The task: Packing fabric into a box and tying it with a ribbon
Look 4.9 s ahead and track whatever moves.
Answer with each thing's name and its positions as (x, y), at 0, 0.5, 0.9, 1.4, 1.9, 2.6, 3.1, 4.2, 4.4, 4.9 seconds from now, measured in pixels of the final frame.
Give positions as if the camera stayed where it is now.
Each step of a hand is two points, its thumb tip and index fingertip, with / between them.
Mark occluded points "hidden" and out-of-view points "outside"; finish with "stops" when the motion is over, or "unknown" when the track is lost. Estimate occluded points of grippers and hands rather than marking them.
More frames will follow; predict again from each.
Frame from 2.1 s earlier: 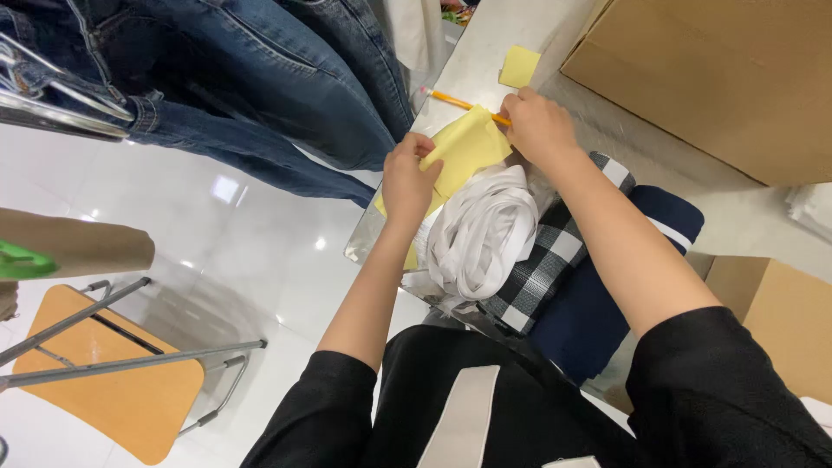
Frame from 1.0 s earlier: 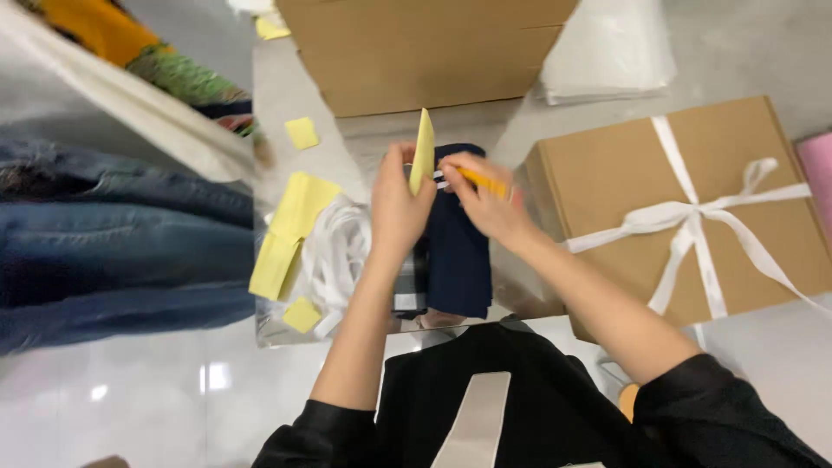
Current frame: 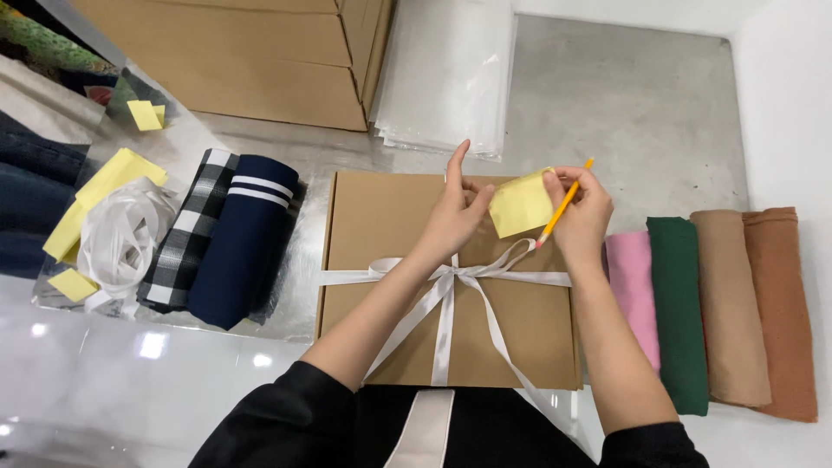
yellow pencil: (564, 204) (533, 207) (543, 196) (558, 193) (543, 179) (531, 171) (531, 169) (551, 163) (544, 160) (572, 146)
yellow sticky note: (521, 204) (501, 219) (505, 219) (501, 221) (491, 227) (489, 224) (488, 225) (495, 217) (493, 216) (499, 202)
left hand: (488, 189)/(464, 147) (474, 222)/(471, 192) (479, 220)/(483, 204) (480, 218)/(482, 199) (481, 215)/(475, 199) (478, 212)/(464, 206) (481, 211)/(464, 205) (487, 209)/(465, 203) (485, 203)/(464, 200) (484, 194)/(462, 193)
right hand: (548, 173)/(551, 174) (516, 192)/(533, 195) (521, 185)/(542, 182) (562, 168)/(518, 165) (492, 172)/(498, 192) (490, 170)/(495, 189) (491, 171)/(498, 192) (505, 161)/(507, 183) (501, 161)/(507, 181) (521, 137)/(523, 158)

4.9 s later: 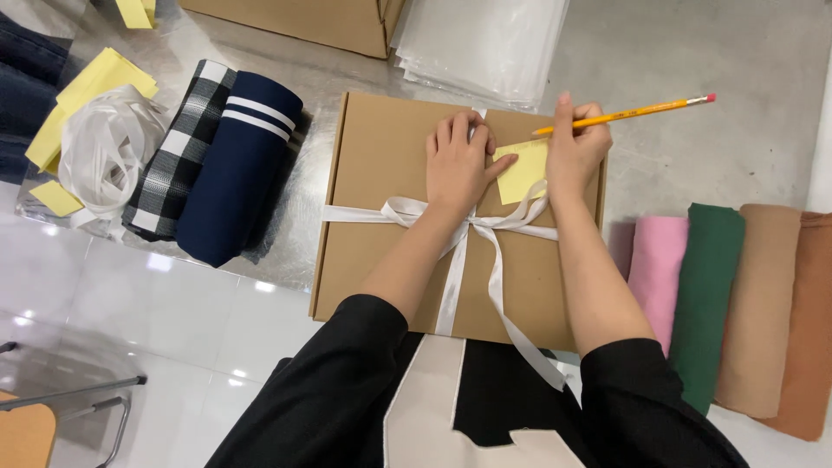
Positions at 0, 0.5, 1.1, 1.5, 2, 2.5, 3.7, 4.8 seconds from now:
yellow pencil: (624, 114) (590, 101) (601, 98) (605, 97) (612, 98) (615, 96) (624, 97) (634, 104)
right hand: (565, 96)/(562, 121) (533, 100)/(541, 128) (548, 95)/(549, 125) (553, 97)/(552, 125) (560, 96)/(555, 123) (559, 98)/(559, 122) (575, 99)/(571, 123) (585, 96)/(580, 124)

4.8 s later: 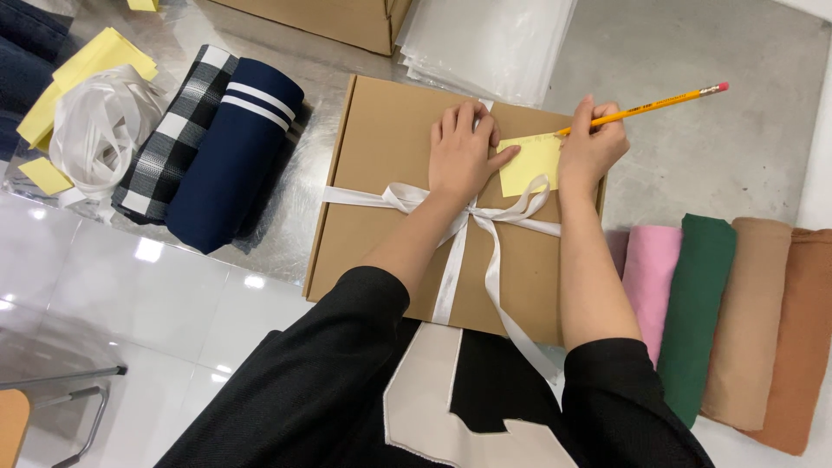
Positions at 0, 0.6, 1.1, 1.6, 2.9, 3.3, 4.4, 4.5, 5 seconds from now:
yellow pencil: (641, 109) (651, 115) (591, 104) (582, 108) (602, 107) (595, 107) (591, 164) (588, 163) (624, 158)
yellow sticky note: (530, 164) (534, 164) (518, 169) (517, 171) (520, 168) (519, 169) (543, 164) (545, 165) (558, 131)
left hand: (511, 151)/(488, 145) (512, 151)/(489, 145) (515, 162)/(490, 145) (514, 167)/(491, 146) (514, 166)/(491, 147) (513, 166)/(491, 147) (519, 167)/(496, 150) (520, 167)/(496, 150) (479, 117)/(471, 106)
right hand: (592, 99)/(585, 127) (597, 98)/(588, 126) (542, 107)/(540, 133) (528, 110)/(532, 136) (549, 106)/(545, 131) (541, 109)/(539, 134) (583, 137)/(580, 125) (579, 138)/(580, 129) (616, 121)/(616, 121)

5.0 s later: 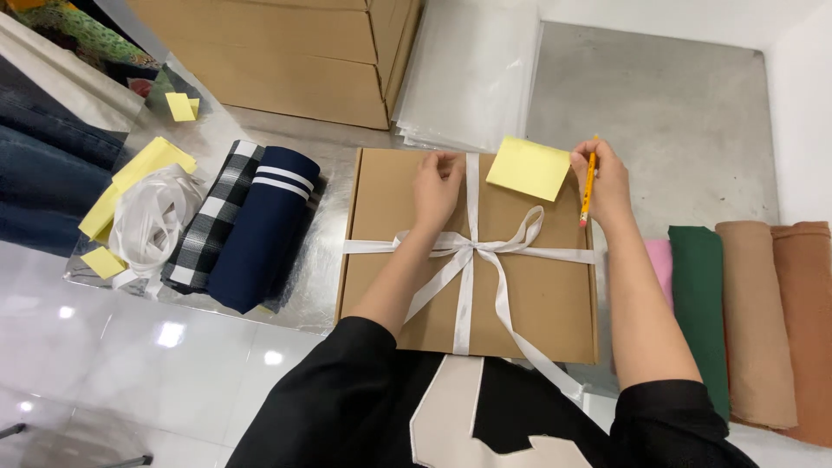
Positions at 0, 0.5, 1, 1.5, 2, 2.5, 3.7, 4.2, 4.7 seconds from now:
yellow pencil: (589, 182) (575, 190) (564, 195) (535, 180) (525, 173) (528, 166) (532, 167) (519, 180) (534, 164)
yellow sticky note: (529, 168) (521, 187) (515, 197) (503, 190) (503, 188) stops
left hand: (460, 165)/(453, 157) (476, 188)/(463, 177) (474, 215)/(465, 213) (481, 201)/(468, 199) (476, 208)/(477, 177) (475, 208)/(476, 177) (476, 211)/(466, 175) (478, 213)/(465, 173) (469, 201)/(464, 172)
right hand: (575, 154)/(575, 154) (558, 166)/(560, 166) (548, 173)/(551, 174) (526, 160)/(528, 161) (511, 163)/(528, 162) (505, 161)/(541, 149) (519, 157)/(542, 152) (491, 187)/(529, 167) (522, 156)/(549, 151)

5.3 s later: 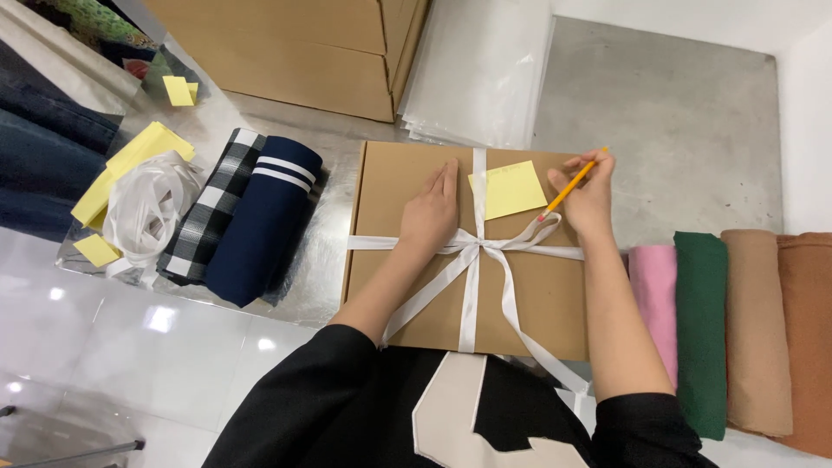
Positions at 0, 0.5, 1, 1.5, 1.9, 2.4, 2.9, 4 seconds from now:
yellow pencil: (573, 185) (400, 162) (250, 127) (258, 114) (257, 99) (247, 88) stops
cardboard box tied with white ribbon: (476, 246) (476, 246) (476, 246) (476, 246) (476, 246) (476, 246) (472, 248) (686, 134)
left hand: (449, 198)/(453, 165) (356, 183)/(348, 165) (181, 113)/(189, 116) (207, 93)/(213, 103) (204, 75)/(203, 83) (287, 115)/(294, 117) (352, 258)/(336, 247) (525, 171)/(503, 137)
right hand: (550, 172)/(584, 155) (408, 171)/(411, 155) (256, 129)/(261, 115) (295, 118)/(316, 106) (339, 155)/(361, 143) (573, 347)/(586, 340) (605, 364)/(600, 358) outside/(825, 274)

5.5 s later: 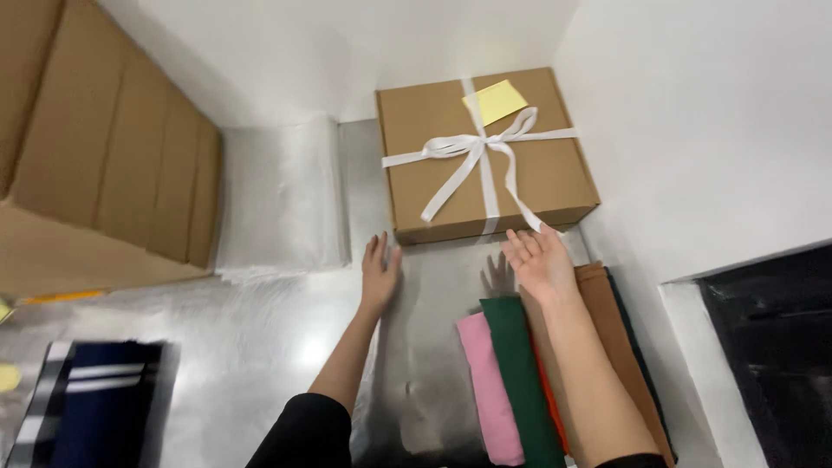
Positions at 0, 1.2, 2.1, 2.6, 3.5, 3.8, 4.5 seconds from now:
clear plastic bag: (282, 195) (282, 195) (282, 195) (282, 195) (308, 315) (323, 328) (332, 377)
left hand: (398, 246)/(383, 233) (292, 419)/(294, 382) (278, 367)/(275, 312) (273, 332)/(271, 283) (260, 312)/(267, 299) (262, 341)/(265, 341) (207, 394)/(245, 393)
right hand: (541, 224)/(534, 232) (372, 362)/(396, 338) (351, 285)/(359, 269) (327, 244)/(343, 222) (389, 339)/(389, 331) (416, 328)/(438, 308) (425, 349)/(424, 334)

